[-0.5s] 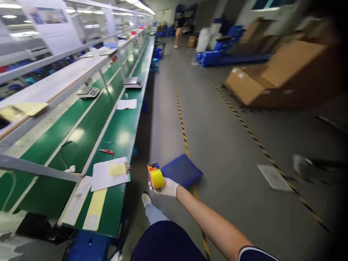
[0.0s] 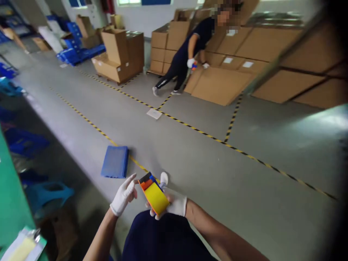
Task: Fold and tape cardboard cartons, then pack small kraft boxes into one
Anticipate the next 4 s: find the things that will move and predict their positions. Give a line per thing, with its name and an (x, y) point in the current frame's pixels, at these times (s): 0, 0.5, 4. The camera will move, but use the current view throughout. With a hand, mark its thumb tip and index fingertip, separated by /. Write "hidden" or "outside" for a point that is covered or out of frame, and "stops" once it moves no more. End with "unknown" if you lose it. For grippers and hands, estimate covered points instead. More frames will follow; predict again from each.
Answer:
orange and blue tape dispenser with yellow roll: (143, 178) (245, 131) (310, 54)
left hand: (133, 181)/(135, 175) (238, 116)/(231, 125) (278, 74)/(273, 77)

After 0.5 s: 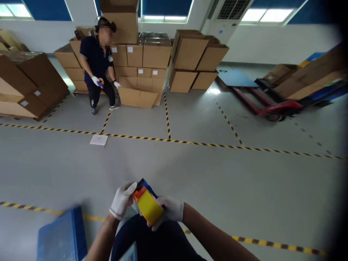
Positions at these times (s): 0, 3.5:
orange and blue tape dispenser with yellow roll: (147, 203) (179, 75)
left hand: (136, 182)/(138, 189) (169, 89)/(168, 92)
right hand: (155, 205)/(143, 211) (177, 75)/(176, 78)

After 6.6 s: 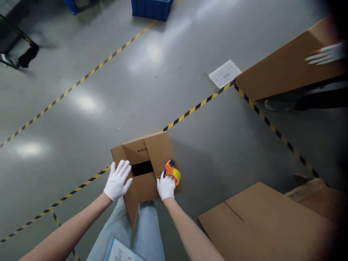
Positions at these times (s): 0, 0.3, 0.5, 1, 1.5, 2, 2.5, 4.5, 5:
orange and blue tape dispenser with yellow roll: (172, 173) (175, 166) (173, 164) (170, 155) (140, 129) (142, 131) (170, 227) (193, 174) (215, 147)
large brown cardboard carton: (144, 168) (148, 163) (149, 163) (150, 163) (149, 161) (149, 160) (153, 153) (160, 156) (161, 155)
left hand: (135, 178)/(138, 167) (151, 175)/(158, 159) (149, 174)/(155, 159) (149, 174)/(153, 160) (146, 175)/(153, 159) (146, 172)/(153, 157) (147, 172)/(154, 155) (143, 141)/(138, 144) (173, 177)/(183, 159)
right hand: (158, 179)/(163, 172) (172, 175)/(171, 166) (180, 162)/(177, 156) (170, 154)/(173, 148) (133, 126)/(138, 126) (136, 130)/(142, 130) (164, 232)/(171, 218) (190, 182)/(193, 173) (211, 137)/(215, 142)

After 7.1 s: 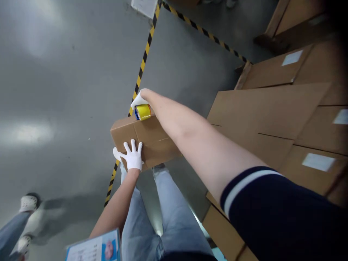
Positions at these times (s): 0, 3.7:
orange and blue tape dispenser with yellow roll: (142, 112) (160, 148)
large brown cardboard carton: (146, 141) (150, 151)
left hand: (142, 160)/(141, 143) (140, 158)/(129, 158)
right hand: (132, 109)/(139, 109) (118, 146)/(116, 132)

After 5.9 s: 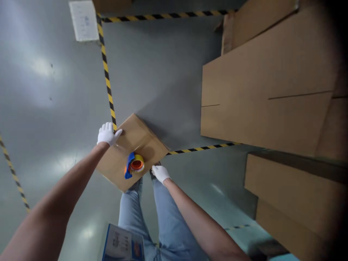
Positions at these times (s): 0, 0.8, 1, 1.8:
large brown cardboard carton: (132, 152) (143, 143) (144, 143) (134, 151)
left hand: (124, 132)/(118, 127) (141, 132)/(143, 121) (151, 134)/(152, 128) (125, 120)/(124, 121)

